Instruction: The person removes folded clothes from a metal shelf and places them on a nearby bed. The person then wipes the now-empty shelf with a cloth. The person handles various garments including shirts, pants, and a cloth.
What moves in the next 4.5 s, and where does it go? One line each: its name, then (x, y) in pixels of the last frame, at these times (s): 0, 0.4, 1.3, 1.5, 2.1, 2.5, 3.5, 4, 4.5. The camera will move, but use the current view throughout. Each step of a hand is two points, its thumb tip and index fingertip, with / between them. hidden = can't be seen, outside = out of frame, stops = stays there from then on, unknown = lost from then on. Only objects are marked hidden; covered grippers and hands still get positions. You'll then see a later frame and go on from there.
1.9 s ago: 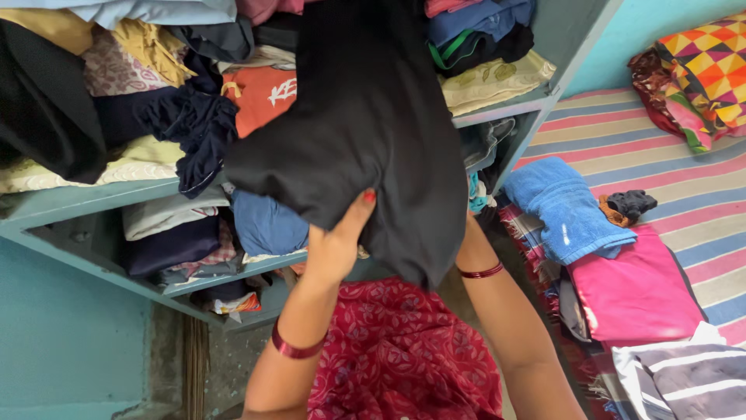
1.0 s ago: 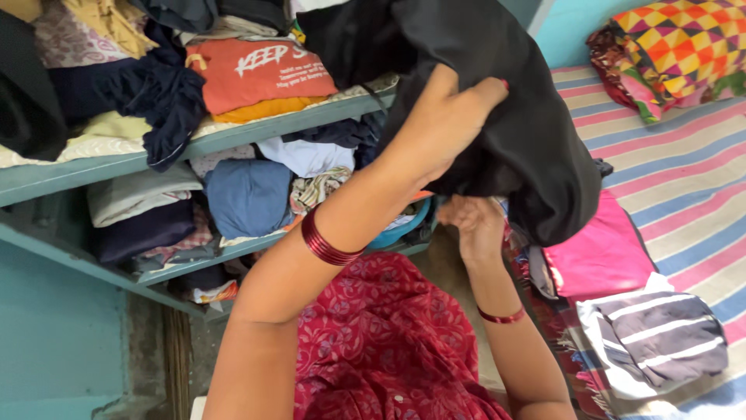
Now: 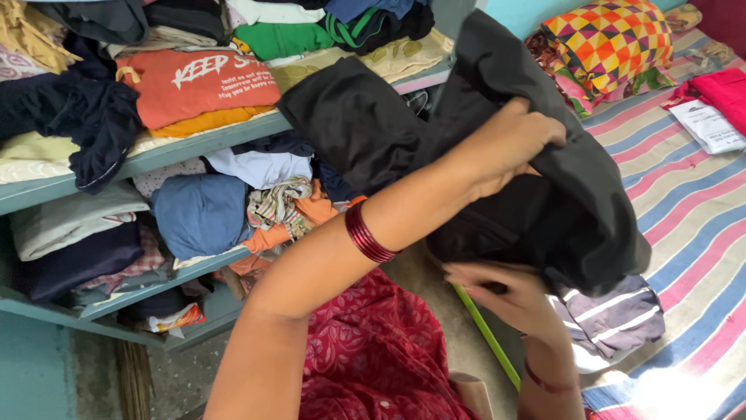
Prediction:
black satin pants: (513, 175) (541, 199) (488, 194) (483, 205) (503, 226) (510, 227) (674, 162) (665, 170) (674, 160)
left hand: (561, 129)/(557, 113) (580, 141)/(580, 140) (523, 120)/(507, 122) (512, 132)/(503, 130) (517, 170)/(546, 169) (511, 203)/(523, 164) (608, 94)/(647, 70) unknown
right hand: (485, 287)/(469, 271) (558, 256)/(568, 238) (515, 221)/(537, 205) (498, 241)/(509, 229) (534, 203)/(615, 165) (540, 194)/(554, 183) outside outside (742, 216)/(733, 195)

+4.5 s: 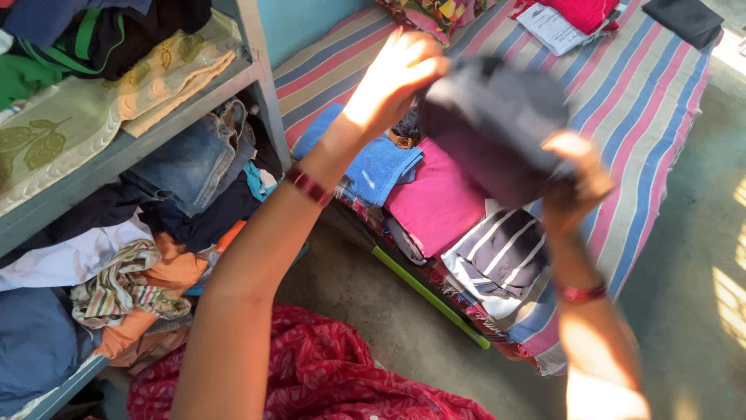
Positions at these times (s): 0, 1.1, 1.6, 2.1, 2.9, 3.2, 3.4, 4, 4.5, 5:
black satin pants: (495, 128) (448, 187) (461, 193) (441, 200) stops
black garment with white trim: hidden hidden hidden hidden outside outside outside outside outside (163, 273)
left hand: (420, 85)/(440, 72) (374, 214)/(379, 200) (353, 234)/(357, 222) (108, 137)/(107, 117) (64, 142)/(47, 115) (56, 141)/(40, 117) (10, 122)/(8, 113) outside outside (160, 256)/(173, 228)
right hand: (577, 165)/(563, 147) (415, 227)/(424, 189) (405, 215)/(432, 187) (249, 203)/(240, 178) outside unknown

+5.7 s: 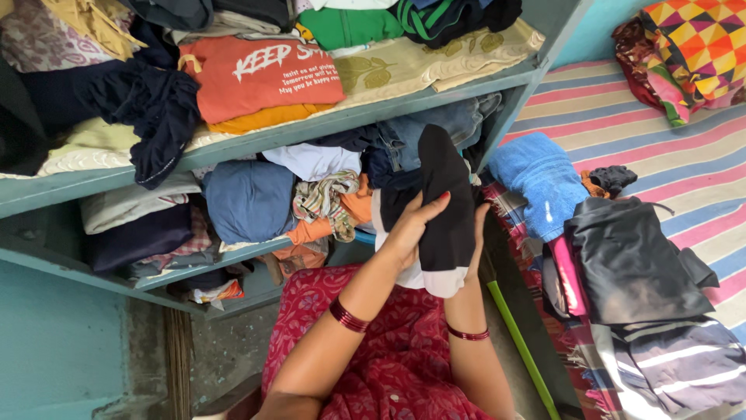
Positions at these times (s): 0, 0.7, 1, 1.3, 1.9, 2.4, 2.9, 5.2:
black garment with white trim: (443, 212) (461, 205) (486, 219) (498, 249) (710, 328) (676, 342) (688, 359) (676, 332)
left hand: (444, 197)/(450, 183) (441, 190)/(435, 169) (465, 208)/(457, 168) (468, 216)/(466, 199) (509, 247)/(515, 242) (516, 254)/(522, 251) (508, 245)/(514, 242) (387, 24)/(383, 5)
right hand: (485, 205)/(449, 182) (482, 200)/(472, 189) (506, 223)/(498, 209) (527, 254)/(517, 244) (726, 361)/(719, 349) (696, 355)/outside (627, 303)/(657, 294) outside

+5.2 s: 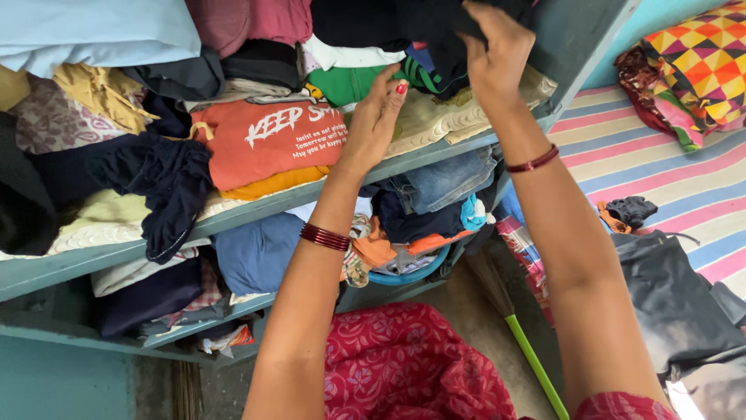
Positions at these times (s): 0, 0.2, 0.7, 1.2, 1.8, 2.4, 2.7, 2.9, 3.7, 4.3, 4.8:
small dark crumpled cloth: hidden hidden hidden hidden (464, 133) (441, 149) (563, 163) (603, 161) (638, 203) stops
black cotton pants: (449, 29) (452, 39) (451, 68) (451, 68) (451, 68) (451, 68) (451, 68) (451, 68) (451, 68) (460, 67) (471, 84)
left hand: (401, 86)/(395, 64) (399, 87)/(387, 61) (402, 84)/(377, 51) (400, 86)/(375, 54) (450, 168)/(436, 68) (443, 169)/(443, 116) (493, 164)/(494, 116) (490, 143)/(488, 101) (480, 165)/(475, 106) (438, 96)/(416, 72) (410, 81)/(397, 65)
right hand: (465, 31)/(469, 6) (452, 60)/(456, 40) (467, 27)/outside outside (501, 118)/(479, 87) (422, 184)/(451, 130) (554, 175)/(581, 146) (590, 174)/(624, 149) (591, 166)/(597, 155) (509, 41)/(541, 9) (525, 50)/(529, 36)

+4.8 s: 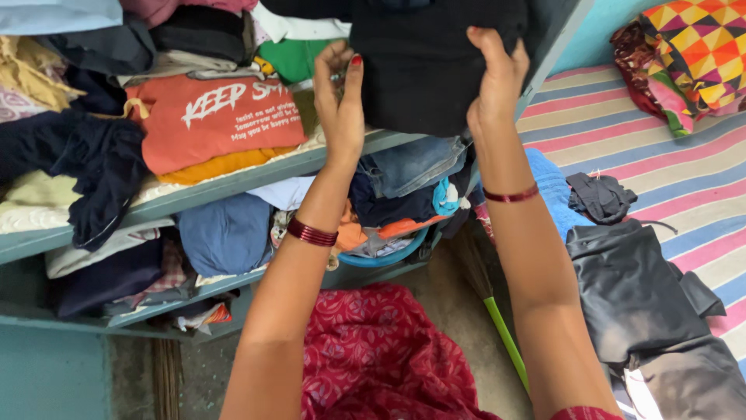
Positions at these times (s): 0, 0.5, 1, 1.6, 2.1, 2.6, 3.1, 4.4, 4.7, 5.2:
black cotton pants: (425, 68) (478, 96) (499, 145) (567, 273) (662, 344) outside outside (685, 372) (678, 369) (685, 382)
navy elastic-waist shorts: (402, 3) (405, 56) (401, 106) (468, 214) (508, 255) (566, 310) (584, 323) (571, 315) (573, 317) (585, 308)
left hand: (358, 64)/(346, 46) (420, 81)/(341, 23) (377, 148)/(307, 102) (445, 243)/(415, 195) (475, 262)/(468, 226) (528, 306)/(529, 272) (548, 318)/(551, 283) (533, 308)/(533, 279) (533, 317)/(530, 275) (522, 335)/(564, 299)
right hand: (478, 33)/(483, 17) (489, 126)/(505, 97) (532, 186)/(533, 160) (616, 295)/(627, 272) (710, 379)/(722, 375) outside outside (734, 413)/outside (656, 342)/(678, 337) (599, 324)/(576, 307)

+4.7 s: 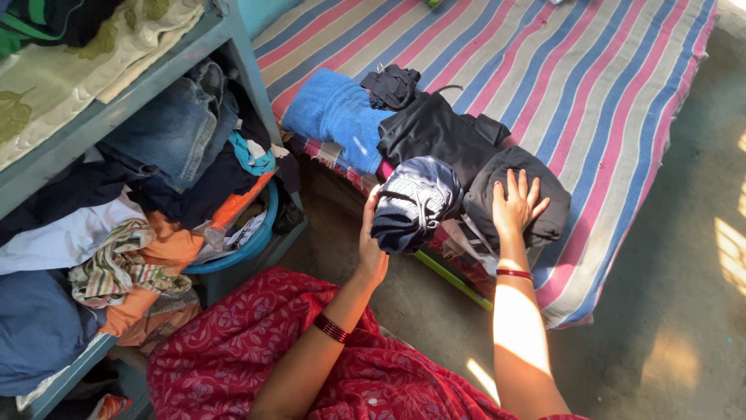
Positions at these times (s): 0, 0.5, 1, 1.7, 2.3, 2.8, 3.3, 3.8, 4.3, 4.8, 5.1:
navy elastic-waist shorts: (416, 204) (416, 192) (420, 174) (444, 147) (449, 147) (426, 160) stops
stack of red, blue and green-striped black clothes: (47, 21) (47, 21) (47, 21) (47, 21) (47, 21) (47, 21) (47, 21) (47, 21) outside outside outside
left hand: (394, 223)/(376, 189) (388, 245)/(396, 194) (397, 192)/(414, 172) (394, 182)/(410, 156) (330, 233)/(333, 214) (121, 127)/(128, 97) (80, 79)/(62, 42) (79, 89)/(60, 50) (46, 56)/outside (28, 33)/outside (13, 12)/outside
right hand: (496, 185)/(509, 171) (444, 197)/(424, 194) (448, 178)/(463, 163) (458, 156)/(485, 135) (420, 179)/(428, 163) (216, 132)/(202, 111) outside outside outside outside outside

